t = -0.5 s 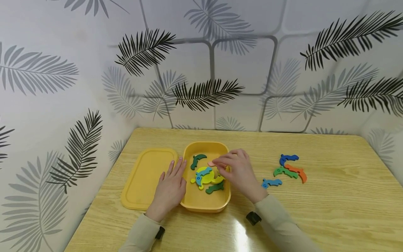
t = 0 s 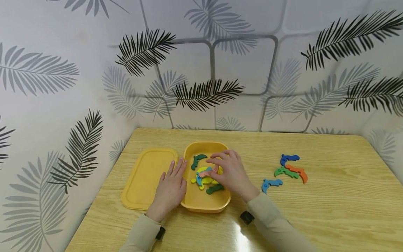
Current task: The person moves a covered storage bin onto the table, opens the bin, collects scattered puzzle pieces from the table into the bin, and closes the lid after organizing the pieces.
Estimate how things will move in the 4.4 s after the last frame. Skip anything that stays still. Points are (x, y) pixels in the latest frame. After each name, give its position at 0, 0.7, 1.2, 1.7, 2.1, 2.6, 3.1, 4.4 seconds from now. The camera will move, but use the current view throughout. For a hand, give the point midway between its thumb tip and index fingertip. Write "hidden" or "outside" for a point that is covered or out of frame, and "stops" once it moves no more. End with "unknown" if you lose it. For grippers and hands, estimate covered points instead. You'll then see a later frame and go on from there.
light blue puzzle piece: (271, 183) (271, 183) (271, 183) (271, 183) (271, 183) (270, 183) (268, 184) (264, 172)
right hand: (208, 164) (222, 163) (238, 163) (250, 168) (257, 174) (260, 181) (261, 180) (255, 170)

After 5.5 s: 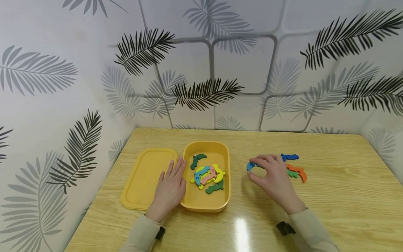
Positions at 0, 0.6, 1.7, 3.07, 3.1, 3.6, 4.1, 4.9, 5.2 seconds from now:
light blue puzzle piece: (253, 165) (242, 161) (211, 164) (210, 171) stops
right hand: (246, 164) (236, 160) (210, 161) (226, 161) (228, 161) (246, 159) (258, 157) (274, 154) (278, 154)

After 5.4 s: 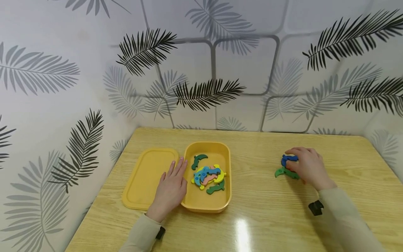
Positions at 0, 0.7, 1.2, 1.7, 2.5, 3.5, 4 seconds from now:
dark blue puzzle piece: (290, 159) (288, 159) (289, 160) (287, 159) (278, 154) (269, 153) (263, 153)
right hand: (280, 155) (278, 157) (279, 157) (279, 157) (273, 154) (265, 154) (260, 153)

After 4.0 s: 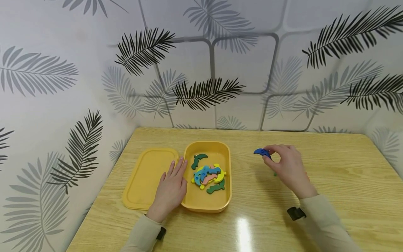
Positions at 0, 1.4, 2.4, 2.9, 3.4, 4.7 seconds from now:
dark blue puzzle piece: (263, 152) (237, 153) (214, 165) (215, 193) stops
right hand: (260, 152) (236, 152) (212, 162) (210, 164) (222, 161) (259, 157)

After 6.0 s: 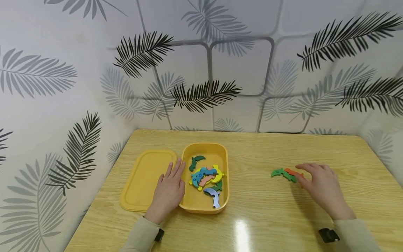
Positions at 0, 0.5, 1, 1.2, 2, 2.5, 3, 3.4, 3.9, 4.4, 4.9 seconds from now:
orange puzzle piece: (296, 174) (298, 176) (299, 175) (299, 174) (297, 177) (295, 175) (292, 169) (286, 166) (272, 164) (263, 160) (250, 160)
right hand: (288, 168) (289, 177) (293, 178) (293, 177) (293, 178) (293, 175) (287, 167) (282, 164) (270, 162) (261, 159) (249, 158)

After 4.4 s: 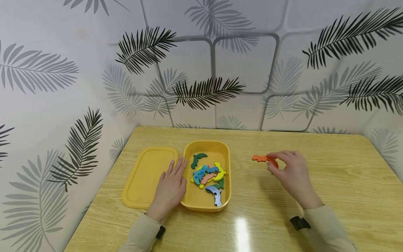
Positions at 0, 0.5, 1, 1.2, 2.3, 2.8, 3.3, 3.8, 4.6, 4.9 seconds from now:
orange puzzle piece: (266, 159) (253, 159) (238, 161) (230, 163) (215, 184) stops
right hand: (264, 157) (251, 157) (237, 159) (230, 160) (216, 164) (229, 161) (245, 161) (260, 162) (277, 169) (277, 174)

